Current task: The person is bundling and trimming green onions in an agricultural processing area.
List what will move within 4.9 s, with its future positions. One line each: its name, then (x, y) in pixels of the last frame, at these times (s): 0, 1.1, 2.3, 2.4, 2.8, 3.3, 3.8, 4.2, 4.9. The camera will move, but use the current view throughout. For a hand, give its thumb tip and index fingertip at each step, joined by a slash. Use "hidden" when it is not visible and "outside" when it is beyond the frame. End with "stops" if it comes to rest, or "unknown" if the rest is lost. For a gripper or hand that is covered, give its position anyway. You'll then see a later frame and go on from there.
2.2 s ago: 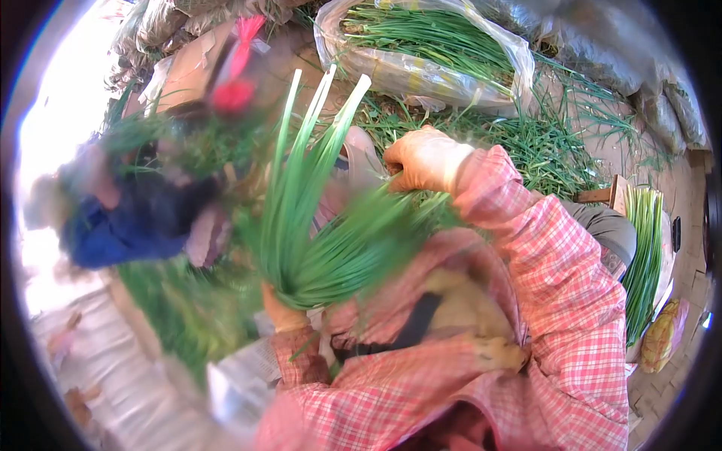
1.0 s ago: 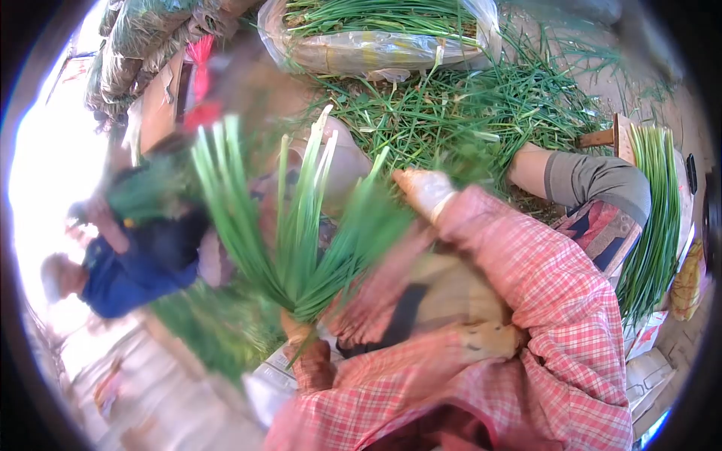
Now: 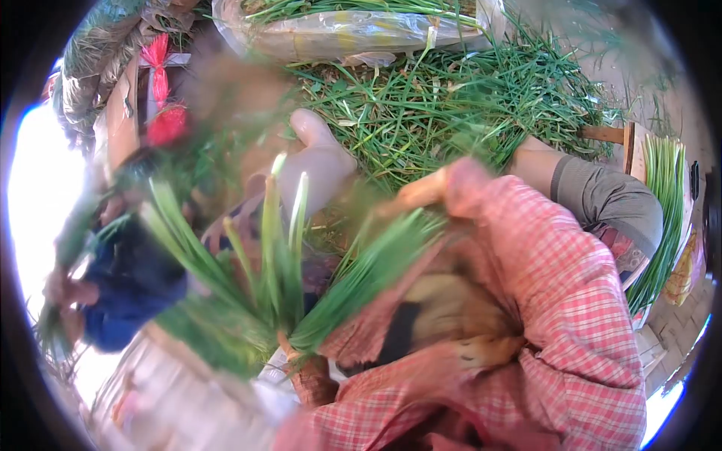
bunch of green onions: (288, 276) (314, 251) (297, 266) (292, 263) (284, 277) (124, 347) hidden (539, 297) (640, 324)
left hand: (279, 322)/(285, 309) (281, 309)/(285, 294) (278, 312)/(285, 296) (276, 311)/(284, 295) (225, 342)/(233, 319) unknown
right hand: (374, 214)/(378, 227) (555, 177)/(553, 174) (431, 175)/(436, 159) (385, 221)/(383, 200) (370, 237)/(365, 231) (421, 169)/(423, 172) (433, 207)/(406, 188) (632, 256)/(515, 207) (565, 401)/(563, 373)

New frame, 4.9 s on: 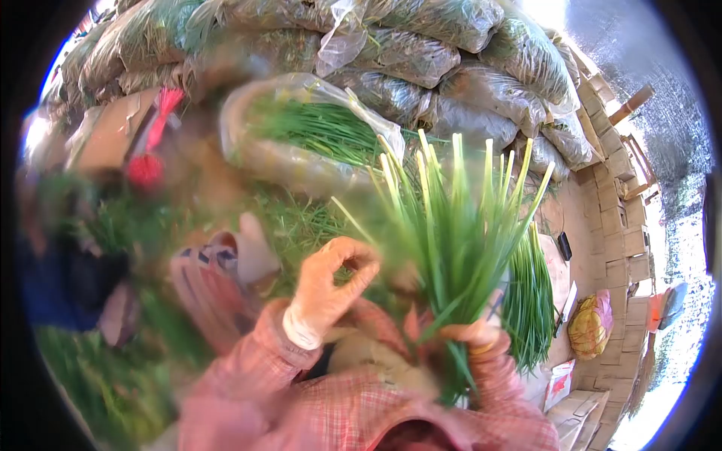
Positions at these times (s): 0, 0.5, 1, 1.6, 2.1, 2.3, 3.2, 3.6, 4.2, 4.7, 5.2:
bunch of green onions: (457, 254) (432, 257) (440, 263) (374, 275) (354, 272) (350, 269) (332, 263) (335, 262) (343, 276) (335, 271) (333, 270)
left hand: (373, 272)/(372, 258) (417, 274)/(410, 266) (327, 274)/(329, 265) (334, 246)/(359, 250) (323, 238)/(350, 226) (317, 233)/(351, 220) (293, 233)/(343, 210) (293, 223)/(331, 202) (308, 232)/(329, 186) (309, 231)/(326, 190) (296, 214)/(325, 195)
right hand: (448, 323)/(434, 304) (417, 340)/(413, 317) (442, 326)/(423, 311) (395, 331)/(399, 309) (379, 330)/(376, 306) (381, 334)/(372, 308) (283, 197)/(270, 180) (342, 272)/(360, 250) (364, 268)/(352, 264) (348, 249)/(338, 241) (366, 292)/(366, 288)

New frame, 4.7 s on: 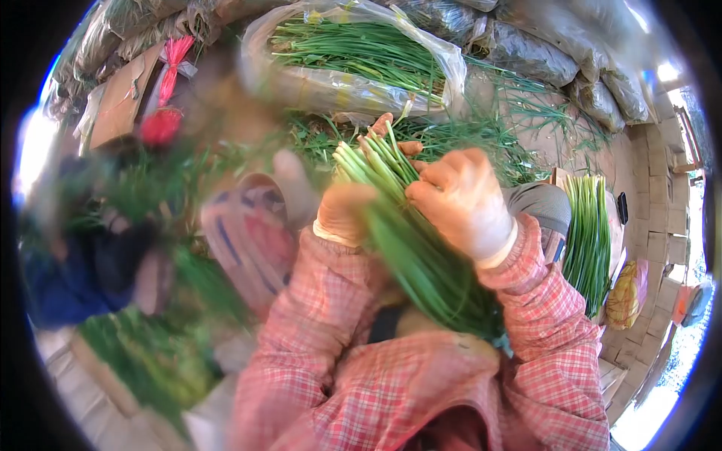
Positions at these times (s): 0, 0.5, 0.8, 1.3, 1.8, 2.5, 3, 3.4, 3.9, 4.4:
bunch of green onions: (412, 237) (408, 234) (403, 225) (430, 256) (423, 253) (424, 253) (410, 243) (409, 242) (409, 246) (426, 252)
left hand: (379, 186)/(394, 122) (358, 160)/(389, 129) (347, 167)/(381, 131) (375, 178)/(378, 151) (368, 183)/(376, 147) (368, 187)/(378, 147) (369, 183)/(381, 147) (369, 186)/(380, 147) (372, 187)/(380, 149) (371, 192)/(381, 144)
right hand: (426, 204)/(416, 194) (447, 261)/(449, 257) (449, 292)/(452, 290) (546, 351)/(543, 350) (492, 266)/(486, 252) (577, 237)/(584, 222) (462, 261)/(461, 248) (464, 252)/(456, 241) (466, 251)/(465, 246) (557, 202)/(571, 177)

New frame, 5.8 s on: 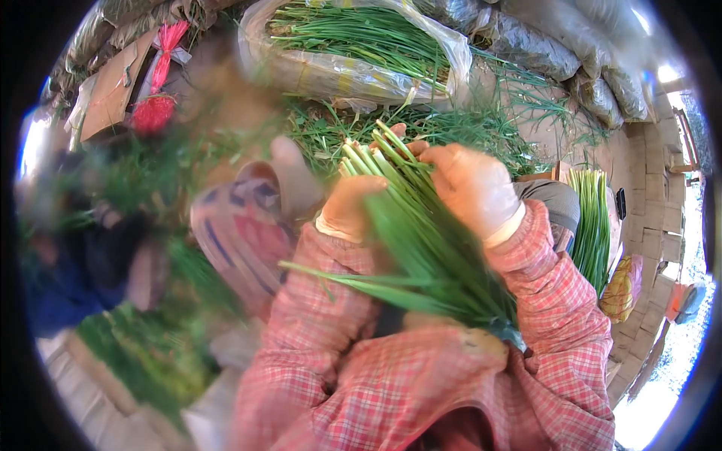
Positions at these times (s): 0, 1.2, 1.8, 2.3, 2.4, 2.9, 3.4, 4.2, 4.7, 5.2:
bunch of green onions: (426, 237) (413, 231) (421, 225) (421, 226) (418, 226) (419, 223) (420, 220) (440, 231) (427, 228) (429, 224)
left hand: (388, 179)/(404, 128) (388, 189)/(403, 130) (390, 188)/(404, 125) (384, 189)/(403, 125) (379, 191)/(403, 131) (387, 192)/(402, 147) (395, 197)/(404, 138) (420, 170)/(420, 132) (402, 179)/(416, 138) (402, 159)/(409, 155)
right hand: (432, 174)/(427, 161) (409, 186)/(403, 164) (429, 135)/(434, 133) (429, 169)/(416, 151) (416, 168)/(404, 154) (418, 164)/(404, 149) (425, 151)/(428, 140) (421, 103)/(422, 95) (299, 109)/(299, 107) (382, 272)/(371, 241)

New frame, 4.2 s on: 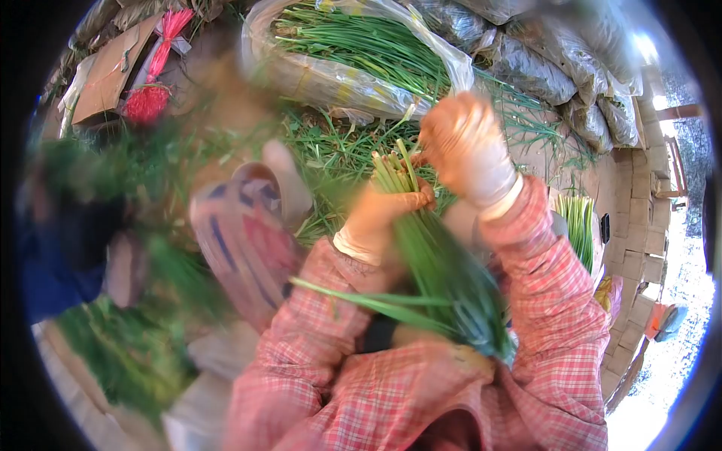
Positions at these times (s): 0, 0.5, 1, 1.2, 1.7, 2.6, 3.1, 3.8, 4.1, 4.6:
bunch of green onions: (440, 257) (430, 256) (425, 246) (429, 282) (442, 272) (429, 248) (449, 240) (582, 148) (515, 140) (365, 189)
left hand: (427, 198)/(427, 157) (411, 208)/(425, 165) (404, 181)/(410, 177) (409, 191)/(414, 181) (419, 190)/(422, 184) (304, 143)/(313, 153) (409, 93)/(385, 76) (481, 355)/(521, 341) (461, 303)/(463, 271) (266, 350)/(250, 316)
right hand: (433, 130)/(436, 122) (313, 126)/(309, 121) (379, 294)/(371, 264) (429, 249)/(426, 248) (430, 214)/(435, 200) (528, 121)/(513, 85) (485, 270)/(444, 251) (528, 244)/(521, 211) (478, 269)/(468, 224) (532, 125)/(522, 118)

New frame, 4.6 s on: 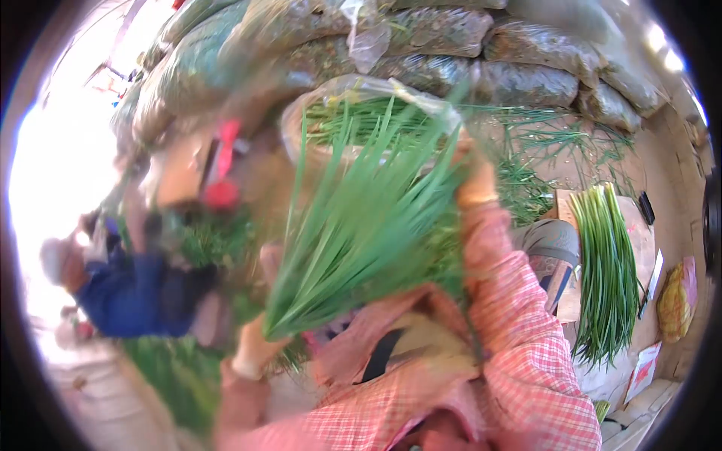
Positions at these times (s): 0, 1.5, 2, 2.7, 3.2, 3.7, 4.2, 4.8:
bunch of green onions: (355, 231) (312, 253) (284, 255) (394, 66) (619, 356) (612, 245) (606, 240) (609, 246)
left hand: (291, 336)/(284, 313) (293, 351)/(286, 339) (307, 355)/(306, 329) (414, 223)/(444, 214) (599, 358)/(598, 353) (584, 232)/(579, 220) (564, 240)/(561, 243) (572, 254)/(568, 242)
right hand: (466, 144)/(461, 142) (308, 289)/(307, 288) (457, 168)/(457, 158) (423, 288)/(413, 256) (631, 353)/(639, 327) (629, 244)/(642, 219) (612, 240)/(632, 220) (627, 224)/(629, 235)

